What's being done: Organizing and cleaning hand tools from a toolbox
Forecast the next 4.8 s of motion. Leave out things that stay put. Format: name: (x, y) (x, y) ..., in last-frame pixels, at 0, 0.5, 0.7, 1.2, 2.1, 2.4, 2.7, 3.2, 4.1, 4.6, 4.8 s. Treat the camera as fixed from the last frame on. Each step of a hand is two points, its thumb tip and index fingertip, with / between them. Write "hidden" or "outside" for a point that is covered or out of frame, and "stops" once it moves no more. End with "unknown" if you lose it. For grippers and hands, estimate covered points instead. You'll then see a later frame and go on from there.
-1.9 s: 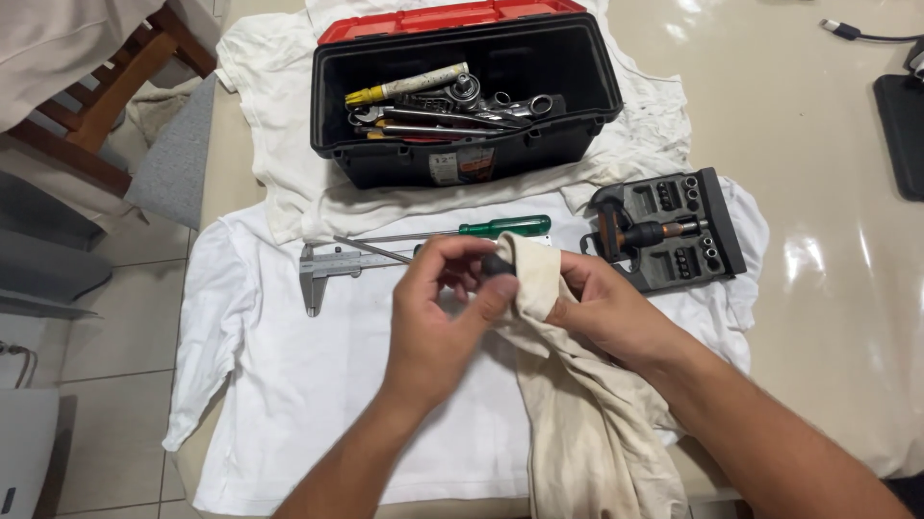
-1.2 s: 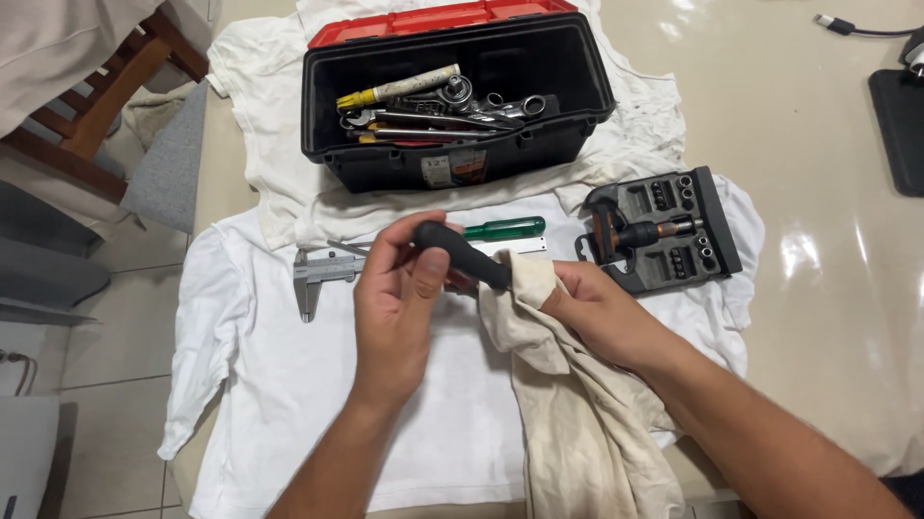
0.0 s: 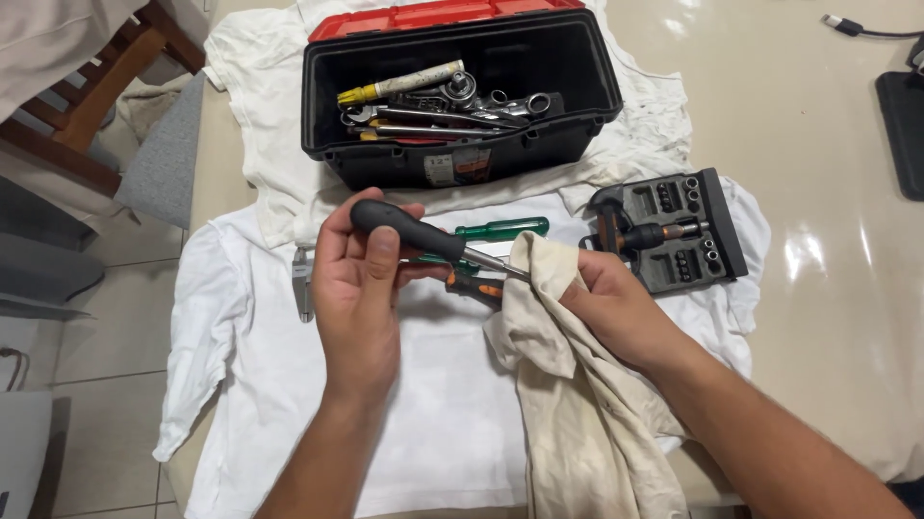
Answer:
beige cleaning rag: (577, 389) (576, 397) (576, 399) (581, 391) (584, 394) (587, 394) (582, 394) (578, 401) (579, 405) (589, 362) (608, 348)
black-handled screwdriver: (450, 248) (467, 266) (463, 266) (441, 253) (458, 257) (457, 261) (447, 261) (463, 269) (517, 303) (348, 223) (233, 271)
left hand: (383, 229)/(376, 198) (443, 255)/(433, 226) (434, 254)/(426, 233) (406, 238)/(406, 216) (429, 247)/(408, 222) (445, 262)/(404, 220) (425, 258)/(385, 217) (455, 266)/(420, 219) (534, 325)/(498, 235) (366, 240)/(349, 175) (254, 273)/(217, 223)
right hand: (544, 279)/(523, 288) (531, 291)/(509, 290) (525, 290)/(504, 293) (531, 290)/(521, 275) (527, 297)/(521, 261) (525, 292)/(516, 252) (532, 292)/(509, 281) (518, 299)/(494, 277) (555, 275)/(531, 281) (596, 216)/(571, 221) (619, 219)/(594, 213)

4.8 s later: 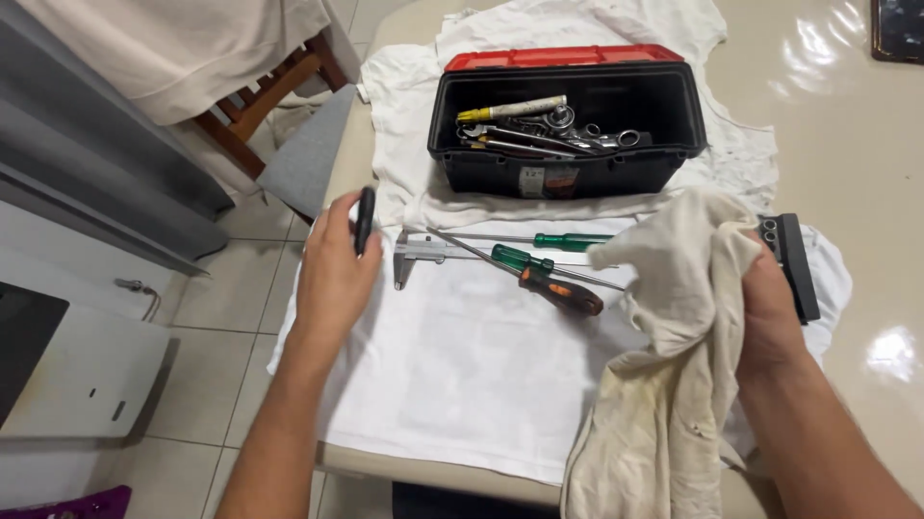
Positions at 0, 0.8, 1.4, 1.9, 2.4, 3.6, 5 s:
beige cleaning rag: (667, 360) (674, 341) (670, 353) (674, 397) (665, 395) (660, 389) (638, 426)
black-handled screwdriver: (361, 234) (367, 265) stops
orange and black screwdriver: (520, 274) (569, 288) (630, 264) (644, 279) (642, 291) (654, 290) (578, 237)
left hand: (374, 239)/(357, 195) (558, 295)/(566, 274) (647, 262)/(620, 224) (652, 294)/(636, 266) (657, 300)/(640, 267) (650, 298)/(640, 273) (572, 242)/(561, 211)
right hand: (695, 242)/(672, 236) (709, 241)/(704, 199) (696, 262)/(729, 193) (685, 263)/(665, 219) (681, 236)/(673, 231) (688, 220)/(669, 240) (592, 277)/(576, 285)

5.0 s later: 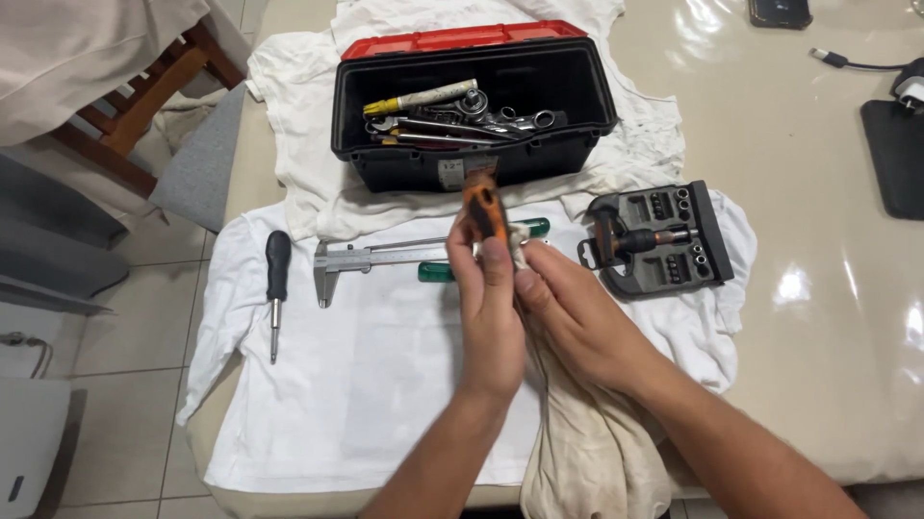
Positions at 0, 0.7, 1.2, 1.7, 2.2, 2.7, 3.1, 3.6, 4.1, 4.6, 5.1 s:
beige cleaning rag: (585, 418) (588, 414) (586, 426) (586, 400) (584, 424) (581, 446) (583, 435) (584, 453) (577, 384) (588, 417) (584, 422)
orange and black screwdriver: (498, 238) (479, 277) (416, 277) (234, 286) (350, 277) (409, 277) (425, 265) (400, 246) (459, 270) (517, 259) (458, 249)
left hand: (493, 244)/(480, 209) (423, 222)/(439, 203) (313, 230)/(336, 205) (81, 274)/(106, 250) (235, 245)/(253, 238) (353, 171)/(357, 155) (370, 151)/(373, 128) (335, 124)/(344, 97) (431, 175)/(436, 146) (500, 186)/(495, 169) (386, 153)/(400, 148)
right hand: (521, 274)/(507, 282) (497, 300)/(491, 281) (498, 305)/(515, 339) (539, 258)/(526, 281) (505, 299)/(526, 328) (475, 334)/(493, 366) (490, 302)/(505, 338) (481, 409)/(472, 361) (545, 251)/(548, 245) (530, 269)/(532, 295) (518, 282)/(516, 318)

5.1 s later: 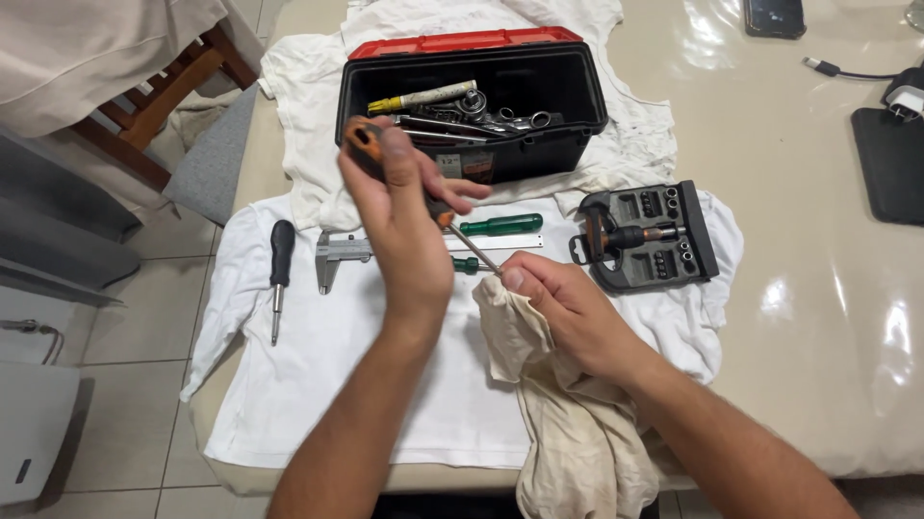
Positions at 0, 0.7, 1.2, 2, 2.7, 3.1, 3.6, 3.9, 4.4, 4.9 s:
beige cleaning rag: (570, 404) (568, 394) (565, 381) (591, 343) (582, 394) (583, 388) (581, 414) (573, 391) (573, 412) (568, 383)
orange and black screwdriver: (450, 226) (262, 209) (306, 203) (301, 262) stops
short green-handled screwdriver: (474, 265) (474, 265) (474, 265) (454, 265) (512, 233) (516, 252) (512, 248) (517, 273) (492, 252) (491, 243)
left hand: (388, 139)/(402, 137) (180, 105)/(206, 118) (323, 197)/(305, 182) (430, 263)/(429, 245) (511, 226)/(514, 225) (507, 232)/(518, 228) (498, 237)/(513, 236) (493, 251)/(517, 249) (473, 224)/(469, 229) (479, 219)/(492, 220)
right hand: (511, 269)/(509, 305) (538, 250)/(534, 281) (567, 281)/(520, 241) (594, 226)/(588, 173) (524, 261)/(509, 260) (530, 258)/(506, 278) (519, 276)/(531, 282) (541, 281)/(516, 280) (511, 282)/(525, 288) (526, 257)/(504, 291)

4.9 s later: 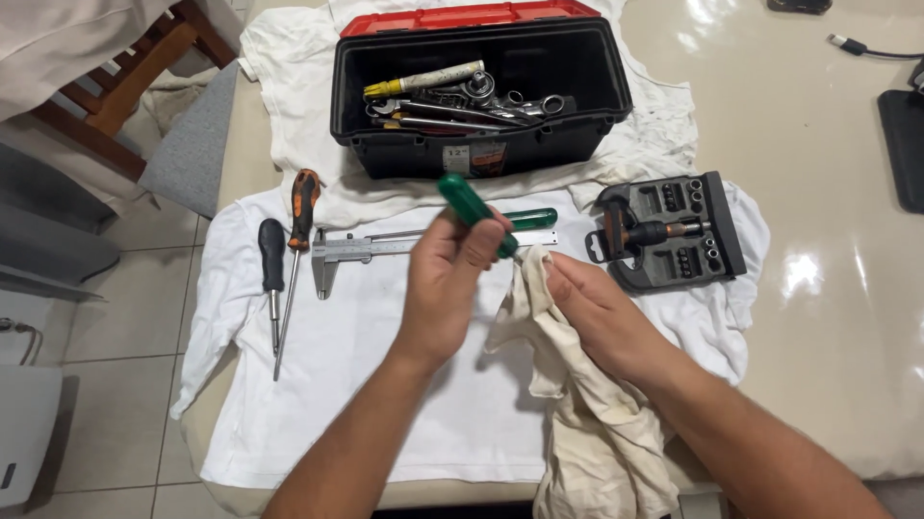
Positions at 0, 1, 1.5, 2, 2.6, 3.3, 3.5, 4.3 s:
beige cleaning rag: (592, 396) (594, 428) (593, 396) (601, 395) (603, 388) (604, 393) (603, 392) (597, 356)
short green-handled screwdriver: (508, 248) (434, 236) (388, 218) (464, 255) (547, 295) (541, 284) (544, 280) (465, 242)
left hand: (494, 222)/(506, 220) (417, 189)/(411, 220) (352, 178)/(389, 196) (546, 319)/(539, 291) (557, 311)/(547, 284) (537, 326)/(540, 264) (539, 331)/(542, 263) (481, 261)/(467, 217)
right hand: (543, 260)/(519, 295) (511, 294)/(527, 322) (549, 268)/(532, 289) (564, 262)/(548, 272) (576, 247)/(554, 254) (580, 289)/(547, 240) (569, 302)/(548, 243) (611, 212)/(576, 196)

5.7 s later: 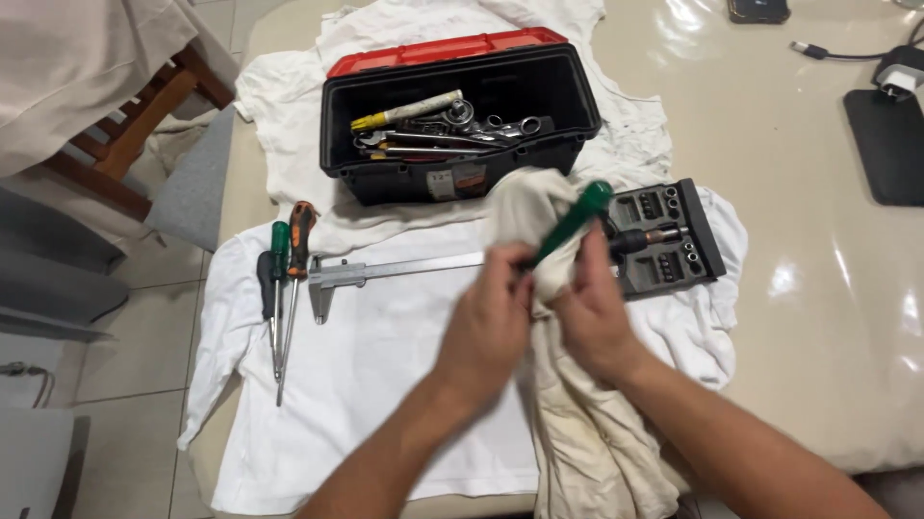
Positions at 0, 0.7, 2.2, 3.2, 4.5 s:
beige cleaning rag: (580, 375) (585, 368) (594, 358) (588, 430) (570, 340)
long green-handled screwdriver: (534, 259) (551, 287) (552, 295) (492, 287) (371, 251)
left hand: (533, 279)/(535, 258) (548, 294)/(553, 298) (550, 306)/(557, 314) (455, 242)/(473, 242) (273, 211)/(299, 204)
right hand: (536, 275)/(572, 194) (588, 232)/(574, 212) (611, 221)/(578, 226) (499, 299)/(500, 331) (548, 255)/(527, 275)

